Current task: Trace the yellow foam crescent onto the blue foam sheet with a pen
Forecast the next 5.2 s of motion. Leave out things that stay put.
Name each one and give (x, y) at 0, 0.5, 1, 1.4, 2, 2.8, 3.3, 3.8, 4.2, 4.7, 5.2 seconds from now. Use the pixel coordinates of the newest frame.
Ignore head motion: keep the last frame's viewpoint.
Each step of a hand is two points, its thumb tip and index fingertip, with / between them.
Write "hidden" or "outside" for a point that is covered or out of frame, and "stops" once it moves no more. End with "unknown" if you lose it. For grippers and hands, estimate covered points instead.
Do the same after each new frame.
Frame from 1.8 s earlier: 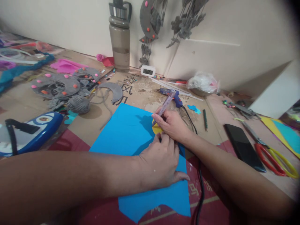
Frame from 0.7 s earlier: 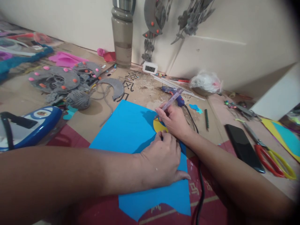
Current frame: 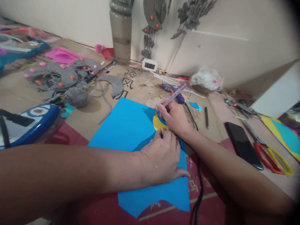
purple pen: (172, 98) (173, 98) (173, 98) (175, 97) (175, 97) (176, 96) (177, 96) (182, 96) (178, 97) (175, 98) (175, 98)
right hand: (156, 103)/(157, 110) (158, 102)/(159, 108) (158, 101)/(160, 108) (159, 100)/(160, 107) (161, 100)/(161, 106) (161, 100)/(162, 106) (162, 100)/(162, 106) (167, 97)/(167, 102) (164, 99)/(164, 106) (161, 101)/(161, 106) (162, 101)/(161, 106)

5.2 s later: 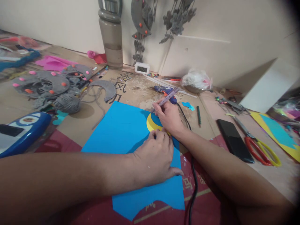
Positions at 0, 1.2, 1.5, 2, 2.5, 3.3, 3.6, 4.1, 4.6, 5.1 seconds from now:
purple pen: (166, 99) (177, 97) (184, 95) (197, 96) (194, 96) (201, 103) (184, 109) (184, 110) (182, 110) (176, 112)
yellow foam crescent: (153, 127) (153, 127) (157, 135) (168, 164) (173, 157) (169, 151) (155, 139) (137, 131) (129, 122) (131, 118)
large blue foam sheet: (137, 154) (137, 154) (137, 154) (137, 154) (139, 154) (143, 138) (143, 140) (145, 145) (145, 145) (147, 139)
left hand: (181, 173)/(167, 138) (181, 170)/(167, 141) (179, 167)/(167, 151) (179, 191)/(172, 188) (183, 206)/(183, 166) (171, 172)/(173, 159) (153, 160)/(160, 146) (128, 133)/(132, 129) (121, 129)/(120, 128) (131, 128)/(130, 105)
right hand: (154, 103)/(154, 108) (163, 97)/(162, 102) (173, 89)/(171, 99) (197, 85)/(185, 95) (195, 86)/(180, 94) (188, 96)/(180, 101) (172, 104)/(167, 108) (170, 105)/(167, 109) (169, 106)/(166, 110) (165, 110)/(162, 111)

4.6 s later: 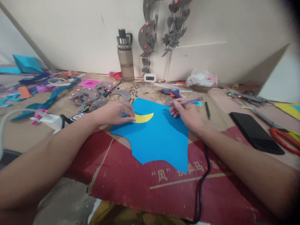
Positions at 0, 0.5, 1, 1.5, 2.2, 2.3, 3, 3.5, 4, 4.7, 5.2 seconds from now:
purple pen: (186, 102) (181, 105) (179, 109) (187, 85) (182, 95) (182, 96) (188, 94) (188, 93) (185, 94) (179, 98) (169, 108)
yellow foam crescent: (142, 119) (143, 117) (149, 112) (152, 113) (150, 113) (149, 114) (151, 113) (151, 113) (151, 113) (150, 113) (146, 113)
large blue foam sheet: (156, 133) (158, 131) (165, 123) stops
left hand: (136, 120)/(135, 122) (143, 122)/(142, 105) (152, 116)/(147, 104) (152, 117)/(151, 116) (145, 104)/(143, 108) (144, 101)/(142, 107) (151, 117)/(151, 119) (150, 116)/(149, 118) (149, 115)/(150, 117) (148, 116)/(149, 118) (141, 100)/(144, 104)
right hand: (173, 100)/(172, 105) (170, 104)/(169, 106) (173, 108)/(169, 107) (175, 80)/(172, 85) (172, 91)/(169, 94) (172, 91)/(169, 94) (177, 89)/(174, 93) (177, 89)/(173, 92) (175, 90)/(171, 93) (167, 97)/(163, 98) (156, 109)/(153, 110)

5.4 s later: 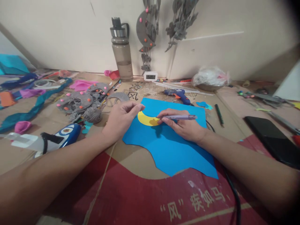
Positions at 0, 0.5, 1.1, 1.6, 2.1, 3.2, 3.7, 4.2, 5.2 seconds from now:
purple pen: (177, 117) (205, 98) (205, 98) (205, 96) (204, 97) (188, 109) (175, 118) (196, 99) (214, 92)
yellow foam crescent: (148, 121) (155, 121) stops
left hand: (141, 105)/(144, 110) (151, 124)/(149, 126) (152, 125)/(151, 122) (152, 124)/(151, 126) (151, 124)/(150, 126) (152, 124)/(151, 124) (150, 124)/(151, 124) (150, 123)/(149, 125) (150, 123)/(148, 126)
right hand: (162, 119)/(158, 119) (194, 91)/(185, 95) (195, 89)/(188, 93) (195, 88)/(189, 92) (196, 89)/(188, 93) (172, 107)/(165, 107) (161, 118)/(157, 117) (183, 94)/(178, 98) (207, 84)/(195, 85)

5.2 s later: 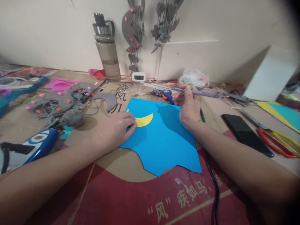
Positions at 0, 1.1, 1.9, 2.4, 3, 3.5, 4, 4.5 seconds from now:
purple pen: (195, 92) (192, 95) (191, 96) (190, 96) (189, 96) (188, 96) stops
left hand: (137, 125)/(136, 127) (140, 121)/(136, 125) (143, 130)/(141, 125) (143, 130)/(140, 126) (142, 131)/(140, 126) (141, 130)/(139, 127) (140, 130)/(141, 123) (140, 130)/(141, 122)
right hand: (189, 86)/(179, 86) (182, 88)/(177, 92) (180, 88)/(174, 93) (179, 89)/(173, 93) (178, 89)/(172, 94) (177, 91)/(170, 94) stops

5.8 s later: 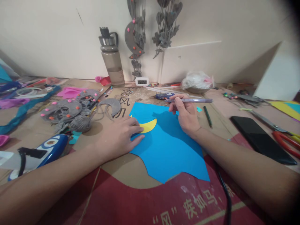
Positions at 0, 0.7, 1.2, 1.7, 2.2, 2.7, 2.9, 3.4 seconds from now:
yellow foam crescent: (146, 128) (145, 127) (141, 128) (133, 140) (144, 134) (142, 135) (141, 137) (140, 137)
left hand: (144, 136)/(144, 132) (144, 134)/(144, 123) (145, 134)/(140, 123) (131, 132)/(140, 132) (138, 134)/(131, 130) (134, 137)/(139, 132) (133, 138)/(139, 134) (134, 133)/(138, 133)

